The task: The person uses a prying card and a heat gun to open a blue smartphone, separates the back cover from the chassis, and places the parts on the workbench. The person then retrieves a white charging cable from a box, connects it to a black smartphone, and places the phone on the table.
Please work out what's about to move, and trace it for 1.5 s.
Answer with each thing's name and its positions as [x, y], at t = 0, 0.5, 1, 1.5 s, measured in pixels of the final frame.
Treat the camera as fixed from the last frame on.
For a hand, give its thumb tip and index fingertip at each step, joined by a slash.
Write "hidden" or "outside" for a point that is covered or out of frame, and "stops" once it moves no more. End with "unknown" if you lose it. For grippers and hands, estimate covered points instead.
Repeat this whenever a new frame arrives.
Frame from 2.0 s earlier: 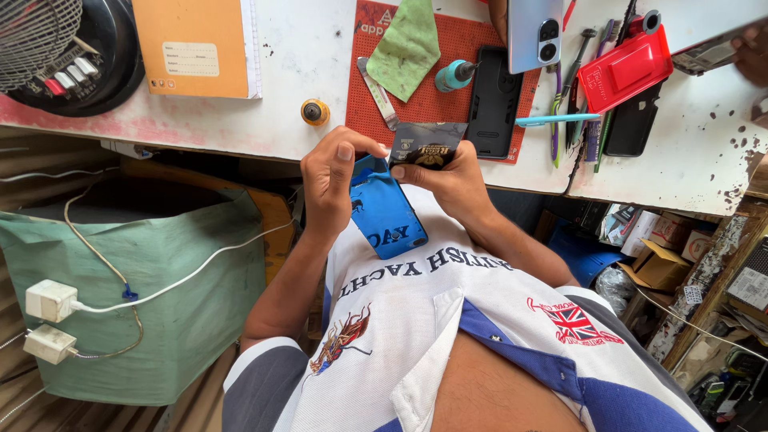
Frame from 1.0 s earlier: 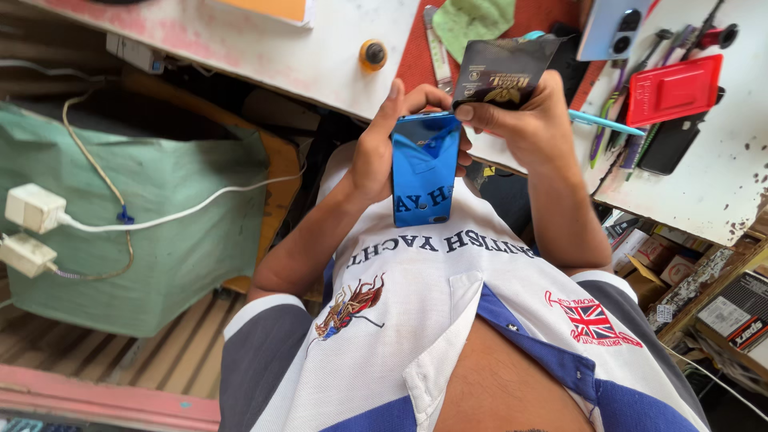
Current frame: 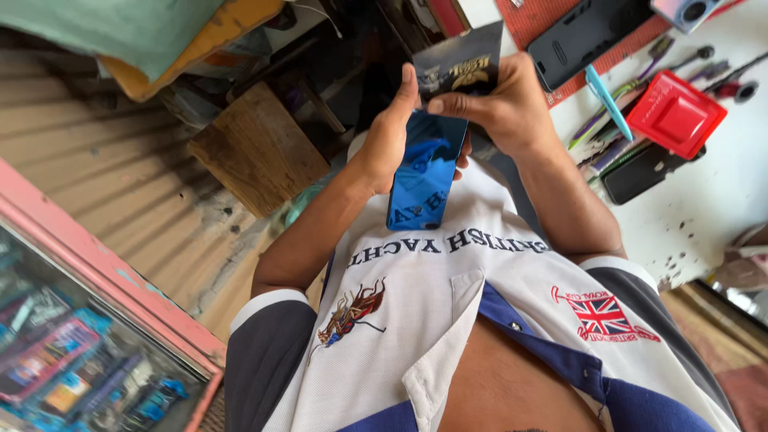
blue smartphone: [426, 172] [368, 186] [270, 142] [263, 110]
black prying card with gold print: [458, 67] [296, 108] [157, 110] [146, 74]
left hand: [401, 69]/[462, 113] [291, 134]/[362, 124] [182, 135]/[230, 90] outside
right hand: [431, 104]/[432, 89] [342, 112]/[325, 89] [264, 151]/[246, 131] [262, 109]/[244, 99]

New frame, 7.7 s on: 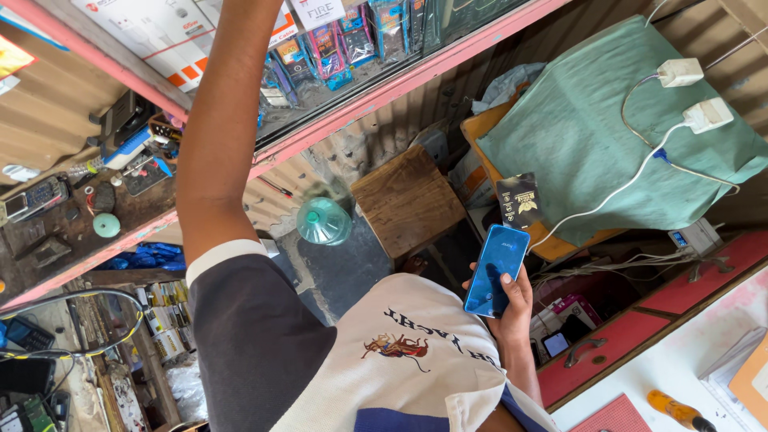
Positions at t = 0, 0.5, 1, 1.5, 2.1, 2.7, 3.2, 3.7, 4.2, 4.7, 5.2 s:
blue smartphone: [496, 271] [496, 270] [495, 266] [494, 264] [506, 277] [484, 378] [485, 427] outside [570, 408] [567, 392] [579, 379]
black prying card with gold print: [518, 200] [522, 199] [522, 196] [518, 195] [551, 217] [565, 405] outside outside outside outside outside
white charging cable box: hidden hidden [389, 24] [375, 36] [475, 69] [649, 324] [722, 378] outside hidden hidden hidden
right hand: [505, 276]/[496, 252] [504, 273]/[498, 249] [504, 269]/[497, 248] [502, 268]/[495, 247] [511, 285]/[511, 263] [482, 385]/[500, 376] outside outside [528, 431]/[520, 408] outside [550, 417]/outside

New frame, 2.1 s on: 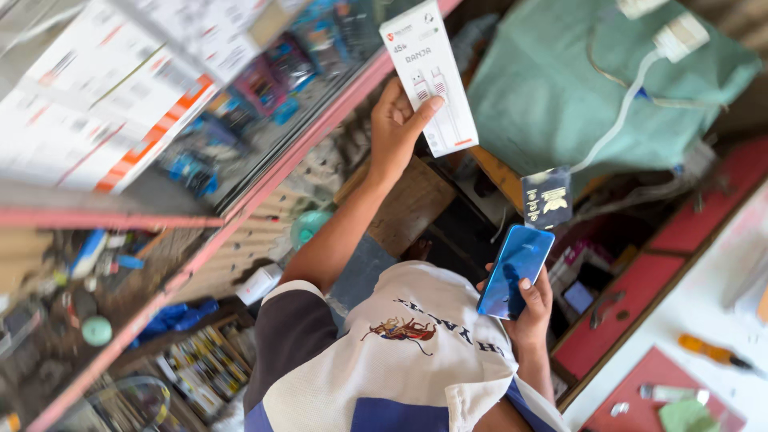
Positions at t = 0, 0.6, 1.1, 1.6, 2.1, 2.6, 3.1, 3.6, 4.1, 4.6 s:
blue smartphone: [516, 271] [520, 380] [533, 427] [572, 429] [612, 388] [606, 375] [615, 360] [592, 375] [582, 381] [584, 381]
black prying card with gold print: [547, 198] [607, 385] outside outside outside outside outside outside stops
white charging cable box: [428, 79] [672, 283] [756, 319] outside hidden hidden hidden hidden hidden hidden
left hand: [435, 101]/[428, 80] [659, 272]/[668, 268] unknown
right hand: [523, 281]/[517, 252] [520, 393]/[535, 370] outside/[550, 423] outside/[587, 426] [575, 414]/[562, 390] [611, 425]/outside [595, 402]/[605, 419] [583, 421]/outside outside outside

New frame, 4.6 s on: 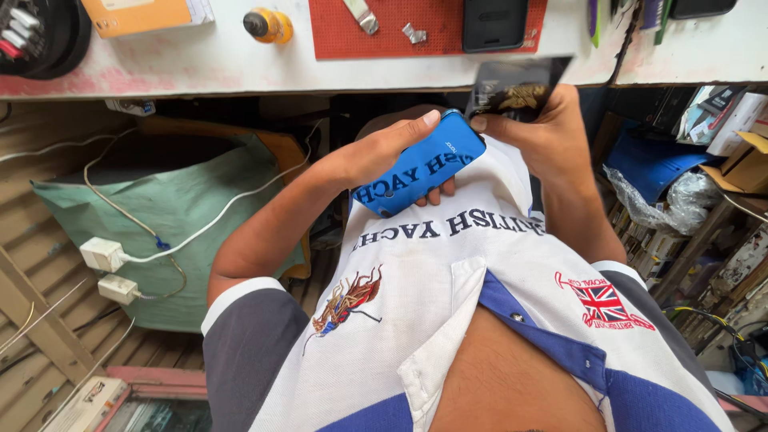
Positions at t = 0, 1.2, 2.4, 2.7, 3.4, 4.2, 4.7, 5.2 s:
blue smartphone: [420, 164] [417, 167] [396, 153] [413, 161] [434, 141] [470, 146] [485, 139] [463, 137]
black prying card with gold print: [518, 88] [521, 92] [501, 156] [489, 136] [523, 99] [579, 87] [562, 59] [553, 81]
left hand: [433, 109]/[458, 160] [443, 111]/[453, 169] [386, 86]/[393, 128] [420, 76]/[413, 129] [439, 48]/[437, 95] [501, 141]/[497, 94] [523, 136]/[505, 83] [460, 91]/[470, 83]
right hand: [476, 121]/[483, 102] [471, 124]/[485, 101] [459, 171]/[463, 158] [448, 158]/[455, 141] [462, 115]/[476, 99] [512, 109]/[532, 98] [521, 96]/[531, 82] [493, 108]/[502, 96]

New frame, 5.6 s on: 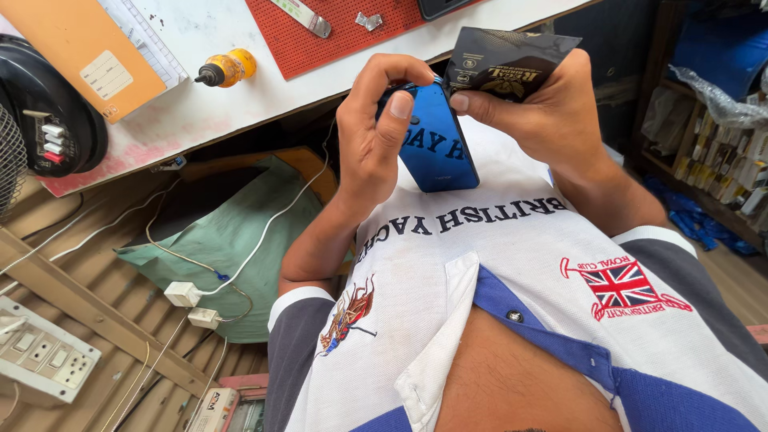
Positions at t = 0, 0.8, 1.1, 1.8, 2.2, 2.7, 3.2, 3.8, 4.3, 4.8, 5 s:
blue smartphone: [434, 139] [425, 140] [422, 141] [396, 134] [383, 145] [396, 152] [405, 154] [407, 140] [405, 146] [402, 152] [402, 159]
black prying card with gold print: [506, 64] [481, 119] [482, 128] [495, 150] [481, 179] [493, 199] [491, 174] [464, 165] [460, 176] [455, 188] [452, 197]
left hand: [406, 95]/[422, 85] [407, 79]/[399, 92] [414, 84]/[390, 83] [360, 75]/[340, 83] [320, 102]/[304, 104] [346, 111]/[324, 114] [366, 121]/[341, 124] [392, 119]/[367, 126] [388, 124]/[368, 131] [385, 135]/[364, 133] [384, 144]/[360, 141]
right hand: [455, 103]/[462, 85] [447, 140]/[459, 127] [450, 149]/[455, 136] [466, 169]/[468, 157] [451, 181]/[452, 168] [462, 201]/[467, 189] [463, 173]/[474, 161] [435, 159]/[439, 143] [431, 172]/[434, 158] [440, 188]/[430, 167] [439, 193]/[430, 172]

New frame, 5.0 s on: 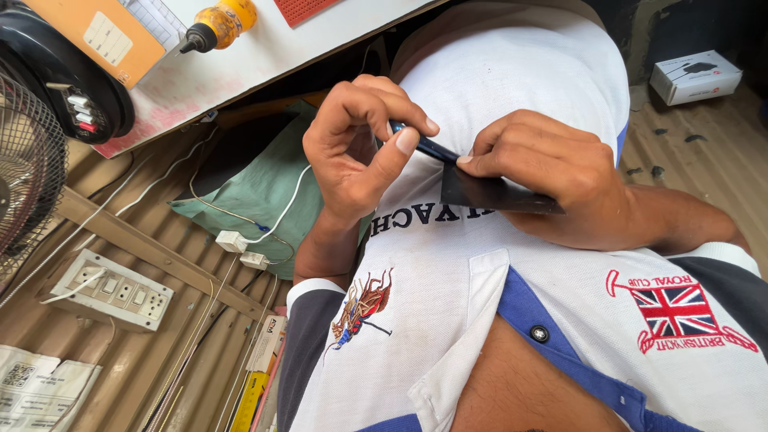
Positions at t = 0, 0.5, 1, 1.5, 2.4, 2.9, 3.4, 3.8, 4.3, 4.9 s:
blue smartphone: [434, 149] [435, 149] [437, 163] [441, 161] [432, 123] [424, 119] [418, 129] [419, 139] [414, 136] [509, 62]
black prying card with gold print: [494, 192] [497, 194] [559, 203] [549, 194] [544, 131] [561, 118] [554, 92] [546, 91] [534, 96] outside
left hand: [413, 129]/[384, 130] [409, 124]/[382, 126] [392, 139]/[362, 144] [402, 151]/[369, 155] [407, 71]/[378, 86] [373, 63]/[357, 65] [342, 93]/[361, 96] [343, 120]/[358, 116] [339, 132]/[355, 129] [439, 132]/[439, 31]
right hand: [479, 183]/[468, 166] [494, 195]/[474, 167] [506, 195]/[511, 181] [493, 188]/[498, 174] [497, 143]/[498, 134] [511, 143]/[511, 122] [500, 130]/[509, 113] [500, 131]/[505, 112] [497, 142]/[497, 126] outside

